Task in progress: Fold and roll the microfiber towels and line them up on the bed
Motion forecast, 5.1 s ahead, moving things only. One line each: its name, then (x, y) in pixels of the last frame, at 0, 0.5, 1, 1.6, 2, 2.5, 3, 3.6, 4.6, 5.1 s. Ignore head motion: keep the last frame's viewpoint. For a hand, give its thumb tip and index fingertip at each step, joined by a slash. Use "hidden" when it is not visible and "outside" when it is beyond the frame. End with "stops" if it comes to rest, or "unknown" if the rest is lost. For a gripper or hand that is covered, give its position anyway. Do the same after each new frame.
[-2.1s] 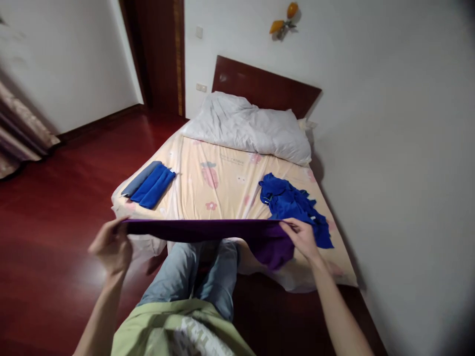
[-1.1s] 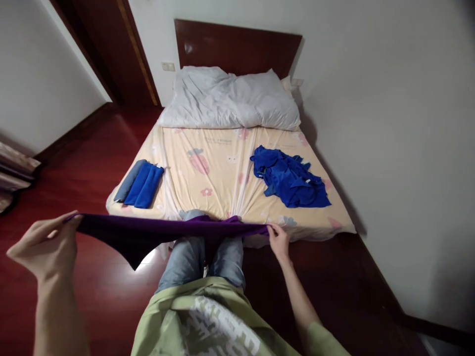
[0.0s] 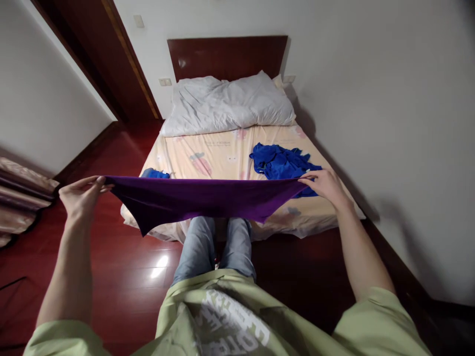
purple microfiber towel: (204, 199) (212, 205) (208, 173) (210, 177) (215, 188) (211, 191) (212, 191) (211, 193) (212, 193) (223, 195)
left hand: (109, 174)/(102, 175) (100, 188)/(97, 188) unknown
right hand: (299, 176)/(300, 178) (312, 185)/(310, 186) (275, 138)/(276, 140) (265, 185)/(265, 186) (270, 205)/(269, 204) (273, 209)/(270, 209) (264, 185)/(262, 178) (270, 171)/(269, 166) (252, 169)/(256, 169) (253, 171)/(254, 167)

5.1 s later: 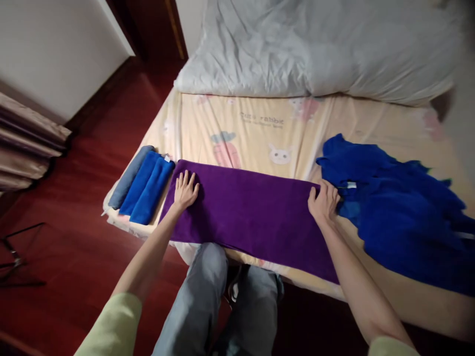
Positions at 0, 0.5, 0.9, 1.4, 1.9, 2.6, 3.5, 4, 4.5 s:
purple microfiber towel: (249, 212) (242, 208) stops
left hand: (199, 184)/(196, 174) (197, 174)/(191, 164) (183, 214)/(180, 200) (179, 216)/(177, 201) (200, 242)/(200, 223) unknown
right hand: (314, 189)/(318, 180) (306, 192)/(312, 181) (300, 238)/(309, 223) (304, 242)/(313, 228) (261, 268)/(264, 248) (294, 311)/(287, 300) (241, 291)/(240, 284) (233, 251)/(229, 254) (238, 245)/(237, 252)

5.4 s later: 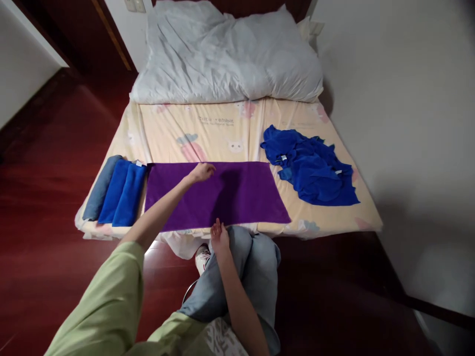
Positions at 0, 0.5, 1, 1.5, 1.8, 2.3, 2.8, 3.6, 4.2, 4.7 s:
purple microfiber towel: (215, 194) (216, 193) (216, 192) (215, 191) (215, 191) (215, 191) (212, 197) (176, 235) (184, 279) (173, 307)
left hand: (211, 174)/(216, 174) (216, 165)/(216, 163) (216, 158)/(217, 156) (215, 158)/(217, 156) (215, 159)/(216, 158) (214, 157)/(216, 155) (200, 121)/(199, 122) unknown
right hand: (221, 224)/(220, 222) (222, 223)/(221, 224) (223, 225)/(223, 226) (223, 224)/(221, 225) (222, 224)/(221, 225) (224, 222)/(221, 225) (271, 223)/(265, 228) unknown

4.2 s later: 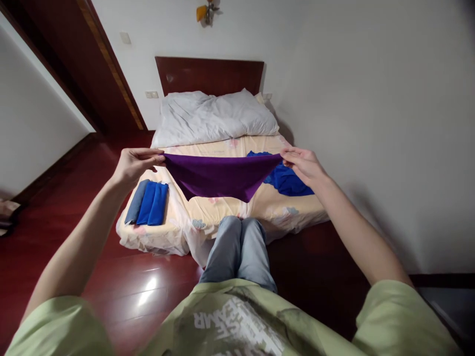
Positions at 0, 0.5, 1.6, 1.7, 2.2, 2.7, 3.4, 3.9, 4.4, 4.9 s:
purple microfiber towel: (221, 176) (218, 191) (210, 160) (210, 150) (212, 187) (212, 190) (215, 198) stops
left hand: (166, 156)/(161, 152) (165, 164)/(161, 161) (175, 145)/(171, 144) (174, 144)/(171, 143) (192, 207)/(190, 209) (190, 212)/(187, 213) (193, 188)/(192, 187) (193, 181)/(194, 181) stops
right hand: (278, 153)/(282, 152) (272, 156)/(277, 155) (243, 138)/(249, 137) (244, 137)/(250, 136) (235, 198)/(240, 200) (241, 204)/(243, 203) (241, 207)/(244, 210) (244, 208)/(244, 208) (241, 205)/(239, 203) (229, 177)/(227, 177)

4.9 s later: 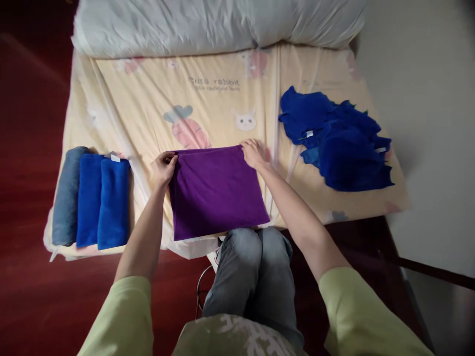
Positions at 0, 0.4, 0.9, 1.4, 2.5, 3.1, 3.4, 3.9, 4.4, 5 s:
left hand: (177, 156)/(175, 154) (178, 154)/(176, 154) (194, 163)/(189, 155) (195, 161)/(188, 151) (201, 236)/(205, 218) (176, 238)/(184, 228) (176, 237)/(183, 227) (175, 228)/(178, 222) unknown
right hand: (244, 149)/(238, 147) (240, 145)/(241, 144) (215, 171)/(212, 157) (228, 158)/(229, 144) (251, 218)/(245, 202) (262, 223)/(250, 216) (265, 220)/(252, 212) (267, 218)/(257, 208) (263, 206)/(261, 207) (263, 200)/(261, 199)

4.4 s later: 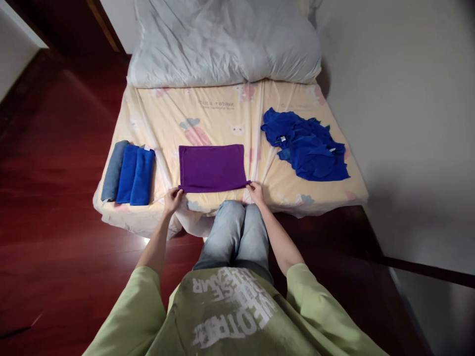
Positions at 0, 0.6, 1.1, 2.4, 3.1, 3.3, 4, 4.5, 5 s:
purple microfiber towel: (213, 168) (213, 167) (213, 168) (213, 166) (212, 167) (212, 177) stops
right hand: (247, 185)/(246, 187) (246, 180)/(246, 182) (247, 179)/(247, 182) (233, 189)/(228, 180) (243, 192)/(234, 179) (244, 196)/(235, 184) (244, 197)/(235, 191) (244, 197)/(236, 189) (246, 191)/(242, 185)

